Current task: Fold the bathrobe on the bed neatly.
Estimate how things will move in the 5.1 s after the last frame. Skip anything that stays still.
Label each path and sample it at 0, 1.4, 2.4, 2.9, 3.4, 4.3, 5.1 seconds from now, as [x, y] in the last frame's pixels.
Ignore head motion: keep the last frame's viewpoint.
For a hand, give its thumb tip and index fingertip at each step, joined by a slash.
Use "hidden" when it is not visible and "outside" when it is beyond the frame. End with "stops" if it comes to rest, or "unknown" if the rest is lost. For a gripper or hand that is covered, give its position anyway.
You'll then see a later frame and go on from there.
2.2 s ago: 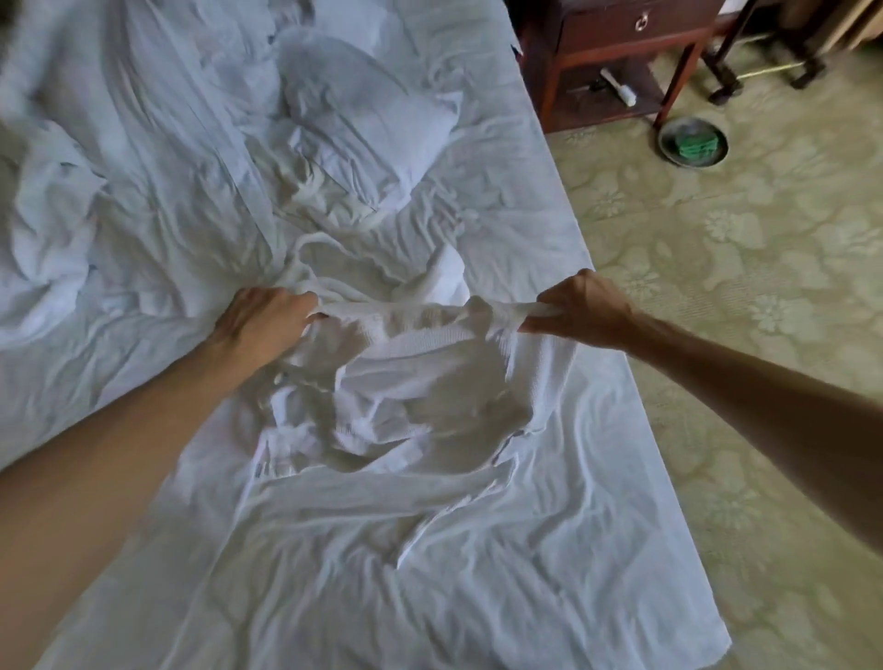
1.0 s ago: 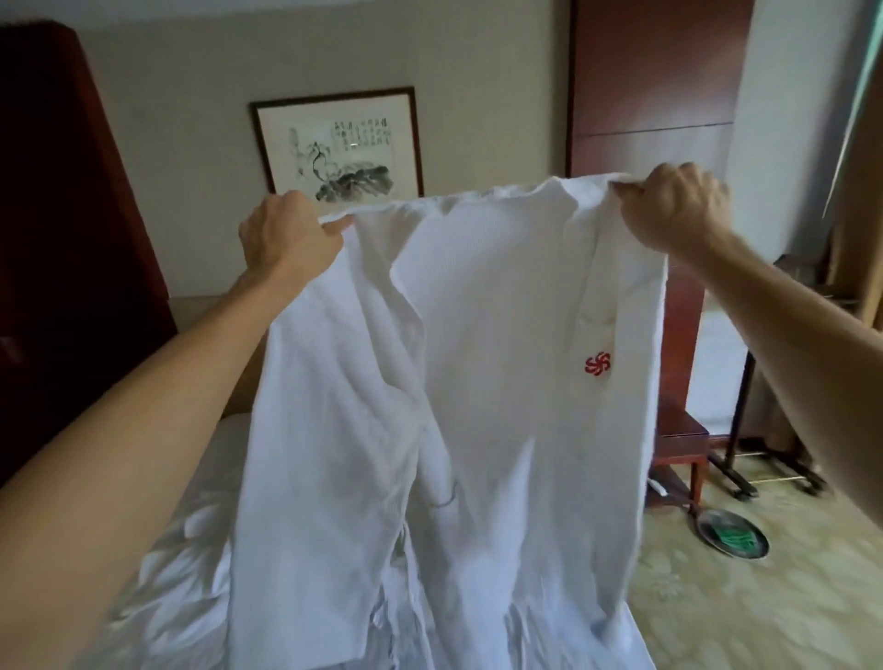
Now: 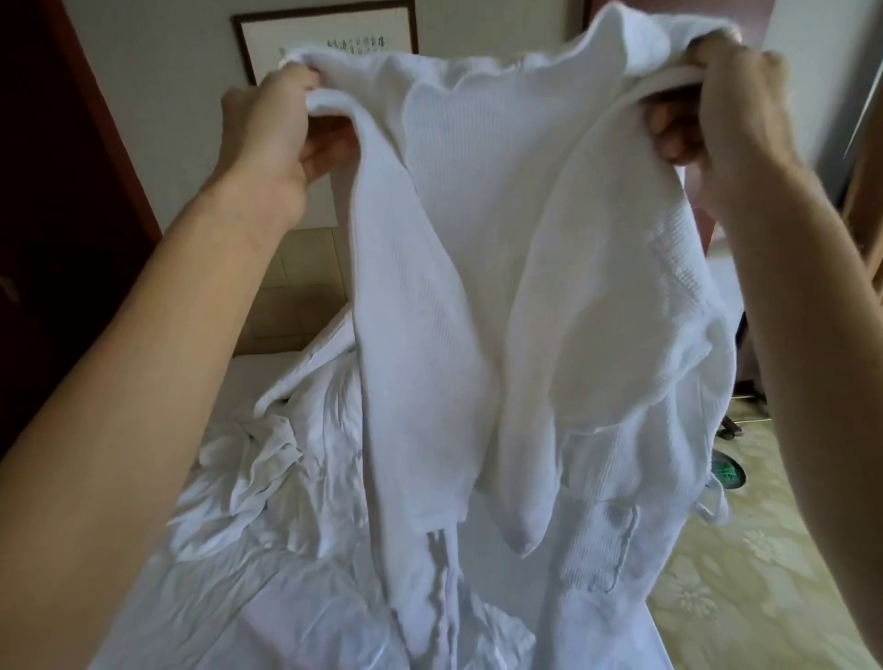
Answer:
white bathrobe with red logo: [524, 332] [493, 501] [490, 590] [499, 594] [503, 601] [553, 587] [547, 601]
left hand: [321, 86]/[338, 83] [425, 410]/[431, 409] [396, 653]/[397, 657] [402, 586]/[403, 601] [439, 568]/[429, 576] [599, 595]/[583, 591] [530, 552]/[516, 541]
right hand: [693, 67]/[660, 93] [557, 419]/[539, 418] [566, 663]/outside [416, 632]/[452, 625] [398, 650]/[448, 634] [576, 645]/[575, 652] [553, 557]/[561, 536]

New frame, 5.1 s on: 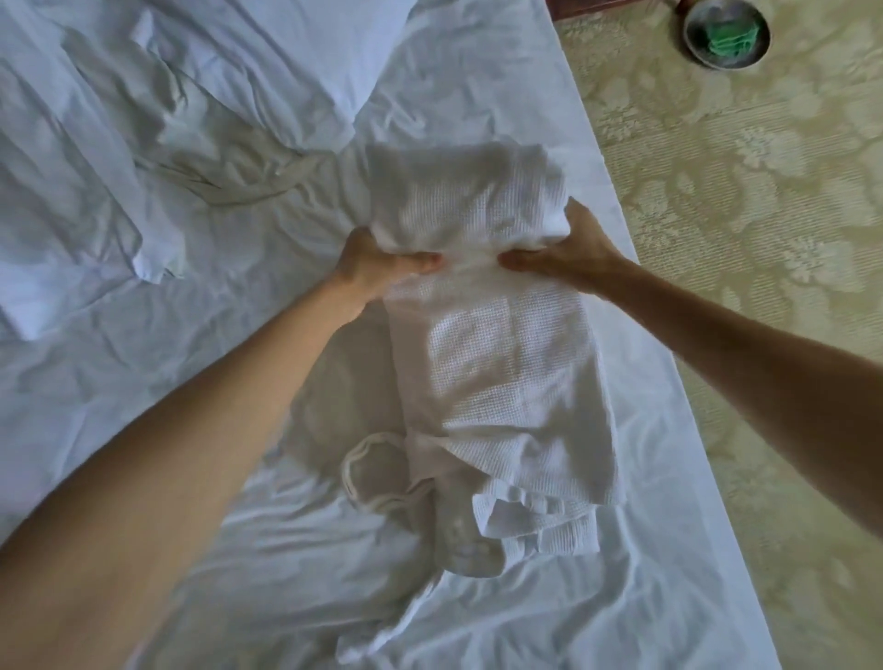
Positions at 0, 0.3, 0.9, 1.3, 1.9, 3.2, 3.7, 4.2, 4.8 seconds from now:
white bathrobe with red logo: [490, 345] [513, 441] [519, 510] [508, 485] [479, 492] outside outside outside outside
left hand: [453, 267]/[422, 240] [446, 405]/[450, 407] [502, 548]/[459, 512] [479, 497]/[372, 501] [434, 533]/[423, 532] unknown
right hand: [503, 265]/[519, 212] [579, 384]/[582, 385] [577, 548]/[588, 510] [546, 521]/[539, 491] [511, 550]/[501, 535] unknown

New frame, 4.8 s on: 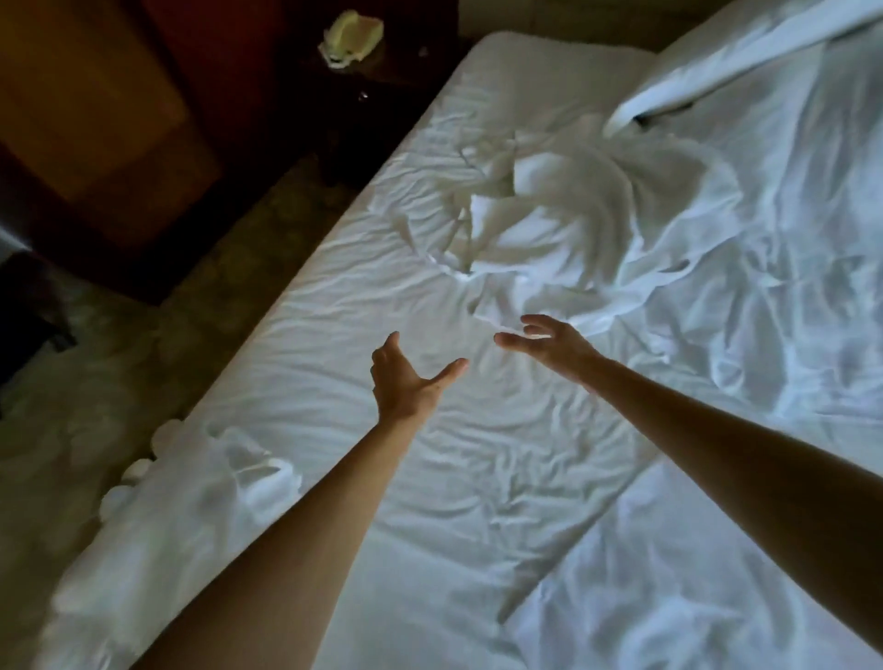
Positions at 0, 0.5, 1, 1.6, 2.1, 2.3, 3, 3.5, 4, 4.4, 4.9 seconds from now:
white bathrobe with blue logo: [579, 221] [579, 221] [600, 223] [568, 301] [555, 343] [556, 352] [535, 462] [536, 471] [519, 549] [526, 569] [555, 580]
left hand: [466, 358]/[395, 334] [526, 338]/[503, 297] [521, 271]/[530, 241] [497, 420]/[487, 429] [533, 363]/[490, 345] [558, 344]/[509, 316] [477, 536]/[470, 536] [542, 389]/[502, 375] [496, 524]/[476, 523] [611, 487]/[603, 426] [611, 479]/[585, 494]
right hand: [495, 332]/[518, 316] [605, 307]/[634, 286] [616, 261]/[618, 263] [558, 432]/[559, 454] [594, 393]/[628, 393] [581, 343]/[620, 333] [557, 532]/[568, 515] [564, 401]/[604, 404] [548, 567]/[579, 548] [652, 533]/[671, 522] [610, 503]/[619, 501]

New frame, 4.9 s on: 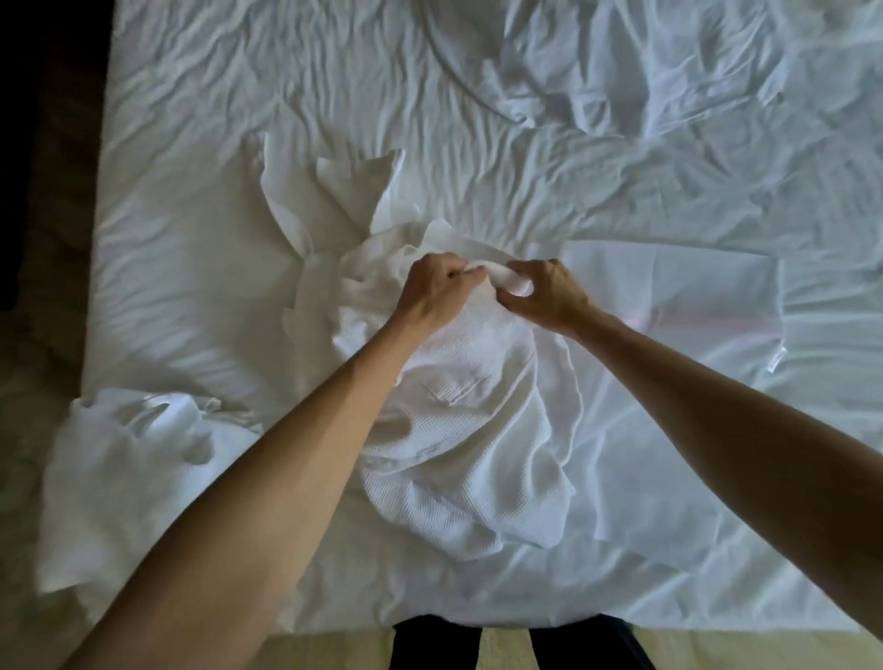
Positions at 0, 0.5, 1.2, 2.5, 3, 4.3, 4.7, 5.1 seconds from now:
white bathrobe with blue logo: [455, 380] [435, 375] [367, 357] [412, 397] [506, 344] [527, 391] [641, 370] [633, 410]
left hand: [481, 272]/[458, 297] [283, 257]/[280, 302] [181, 336]/[191, 350] [359, 278]/[342, 293] [516, 158]/[483, 185] [571, 289]/[580, 300] outside outside
right hand: [495, 294]/[507, 288] [459, 247]/[505, 246] [251, 113]/[254, 120] [439, 354]/[443, 344] [686, 173]/[678, 178] [626, 386]/[636, 375] outside outside/[880, 414]

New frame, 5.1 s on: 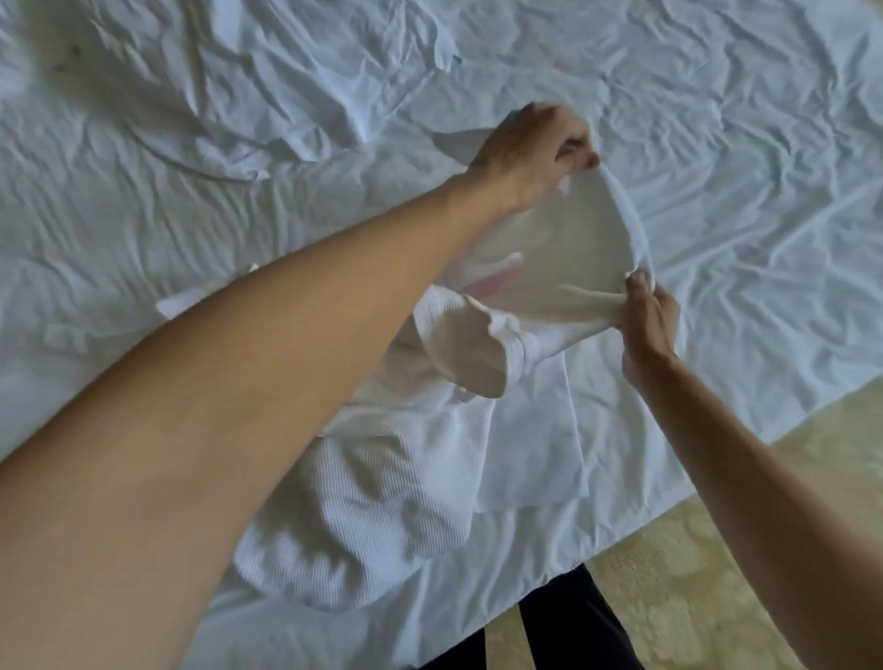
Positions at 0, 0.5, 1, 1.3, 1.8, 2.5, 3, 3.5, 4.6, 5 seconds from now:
white bathrobe with blue logo: [414, 394] [414, 391] [391, 394] [390, 401] [394, 418] [375, 404] [388, 413] [383, 434] [364, 394] [373, 388]
left hand: [588, 159]/[573, 163] [443, 259]/[422, 241] [363, 290]/[328, 299] [376, 437]/[351, 433] [353, 425]/[343, 435] [324, 229]/[324, 235] [464, 439]/[452, 418] [320, 401]/[300, 402] [264, 538]/[226, 527] [342, 328]/[387, 303]
right hand: [629, 274]/[616, 288] [666, 303]/[678, 286] [442, 272]/[445, 281] [465, 386]/[478, 399] [446, 402]/[466, 418] [513, 249]/[522, 259] [471, 406]/[483, 392] [389, 396]/[394, 373] [426, 352]/[439, 370] [339, 432]/[342, 433]

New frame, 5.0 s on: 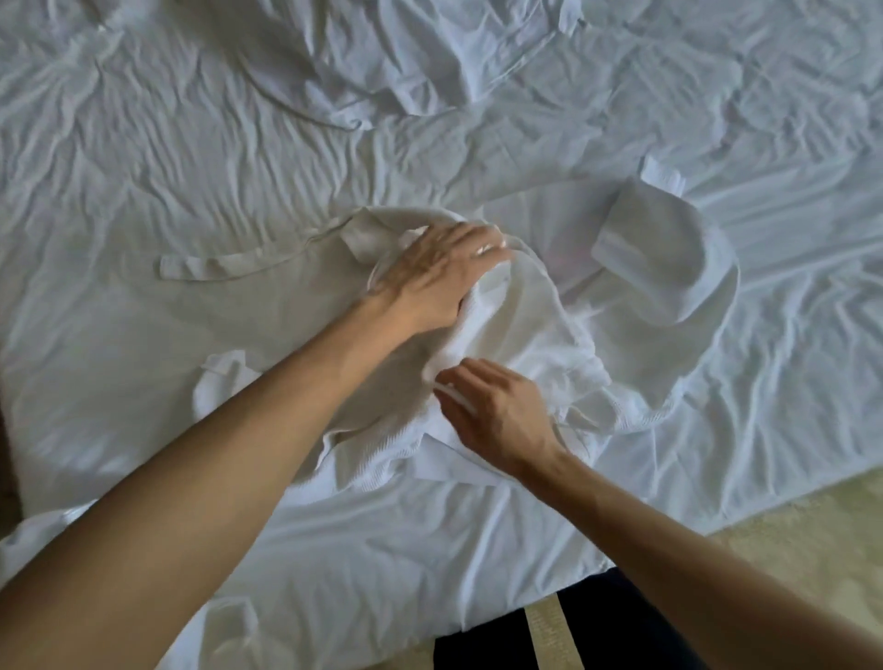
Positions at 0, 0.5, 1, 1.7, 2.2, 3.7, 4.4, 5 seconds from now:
white bathrobe with blue logo: [476, 345] [455, 341] [399, 379] [412, 391] [365, 384] [360, 386] hidden hidden
left hand: [449, 282]/[497, 263] [353, 326]/[355, 327] [246, 461]/[247, 447] [309, 372]/[304, 368] [198, 389]/[192, 401] [253, 391]/[234, 391] unknown
right hand: [441, 383]/[442, 384] [435, 381]/[438, 381] [311, 509]/[315, 480] [480, 365]/[485, 354] [379, 378]/[379, 351] [479, 331]/[494, 308] unknown

